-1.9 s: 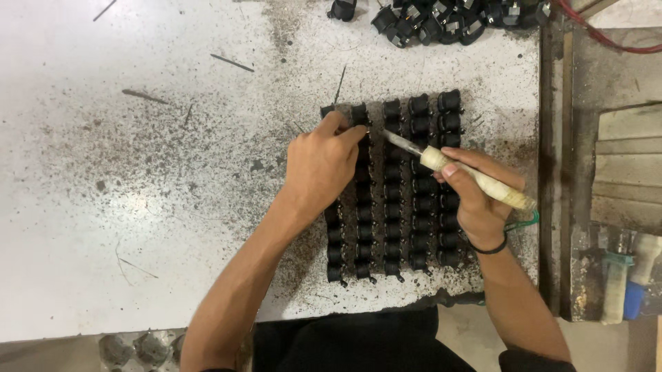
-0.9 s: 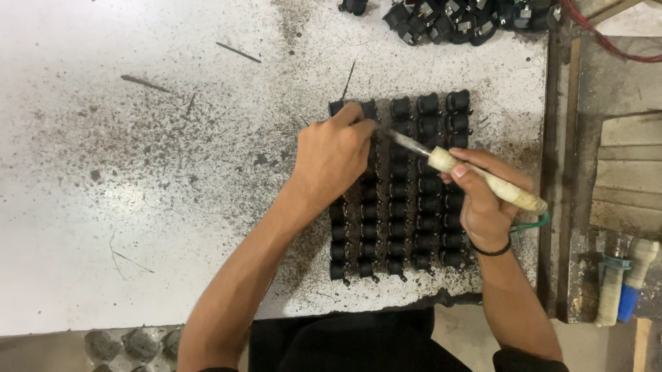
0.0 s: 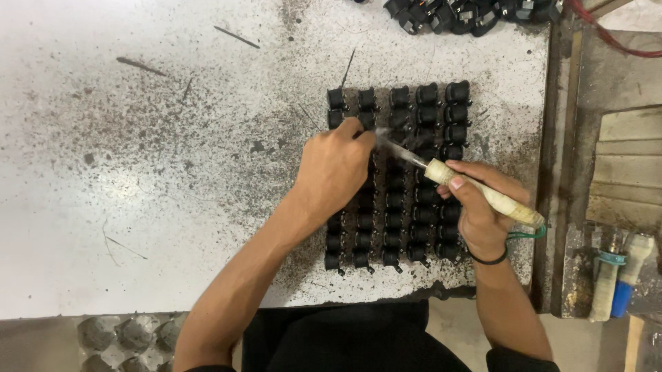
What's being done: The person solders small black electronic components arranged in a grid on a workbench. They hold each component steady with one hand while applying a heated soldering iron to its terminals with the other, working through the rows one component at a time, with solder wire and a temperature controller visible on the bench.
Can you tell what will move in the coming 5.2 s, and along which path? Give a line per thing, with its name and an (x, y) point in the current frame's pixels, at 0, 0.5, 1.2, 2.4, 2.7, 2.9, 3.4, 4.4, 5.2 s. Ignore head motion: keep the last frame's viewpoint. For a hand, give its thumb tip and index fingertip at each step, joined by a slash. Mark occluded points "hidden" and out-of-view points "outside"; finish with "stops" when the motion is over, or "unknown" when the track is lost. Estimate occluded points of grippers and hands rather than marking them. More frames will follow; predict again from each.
soldering iron with cream handle: (459, 182) (466, 180) (492, 182) (461, 205) (463, 202) (458, 205) (463, 227) (464, 227) (462, 253)
left hand: (358, 147)/(369, 137) (358, 149)/(365, 142) (359, 140)/(359, 135) (359, 169)/(367, 161) (361, 166)/(368, 156) (363, 165)/(366, 157) (355, 194)/(370, 177) (361, 189)/(370, 179) (358, 215)/(368, 200)
right hand: (458, 177)/(454, 164) (461, 179)/(459, 165) (488, 181)/(485, 167) (461, 198)/(459, 185) (460, 200)/(458, 186) (459, 200)/(458, 187) (464, 225)/(462, 210) (465, 229)/(462, 215) (463, 254)/(460, 235)

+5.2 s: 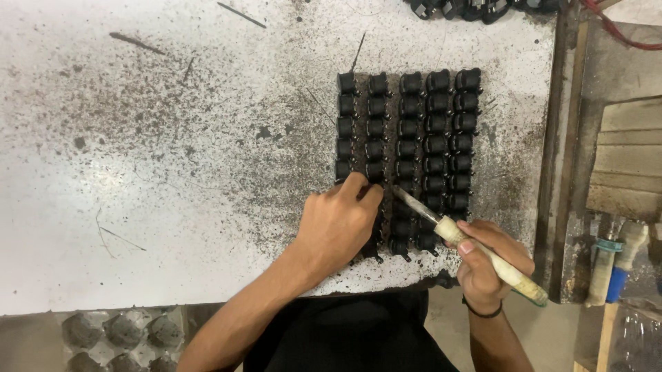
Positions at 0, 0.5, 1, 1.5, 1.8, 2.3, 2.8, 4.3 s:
soldering iron with cream handle: (465, 242) (464, 243) (466, 250) (484, 247) (461, 270) (458, 267) (458, 275) (460, 284)
left hand: (363, 205)/(373, 189) (367, 206)/(377, 191) (366, 202)/(375, 190) (365, 199)/(366, 193) (359, 231)/(372, 210) (366, 233)/(374, 210) (367, 225)/(372, 210) (361, 256)/(373, 234)
right hand: (467, 243)/(464, 224) (465, 244)/(461, 227) (468, 249)/(469, 232) (489, 250)/(483, 234) (464, 271)/(463, 251) (460, 270)/(456, 250) (461, 276)/(459, 260) (464, 286)/(458, 267)

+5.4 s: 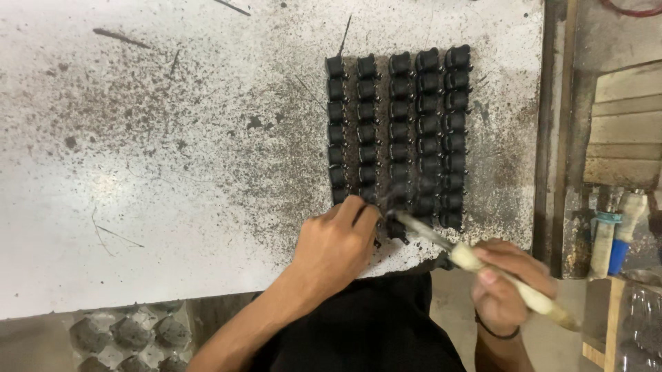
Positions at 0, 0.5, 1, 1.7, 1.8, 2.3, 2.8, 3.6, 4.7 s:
soldering iron with cream handle: (482, 268) (455, 290) (458, 291) (456, 293) (455, 291) (524, 278) (466, 298) (463, 301) (468, 282)
left hand: (377, 232)/(369, 214) (357, 255)/(368, 234) (357, 254)/(366, 235) (355, 252)/(364, 235) (354, 247)/(364, 232) (340, 254)/(351, 242) (366, 254)/(382, 233) (377, 253)/(390, 234) (376, 236)/(397, 205)
right hand: (486, 274)/(485, 264) (459, 294)/(458, 273) (460, 294)/(458, 275) (455, 297)/(455, 278) (453, 295)/(454, 276) (558, 298)/(523, 269) (475, 302)/(473, 290) (475, 304)/(473, 295) (480, 285)/(474, 275)

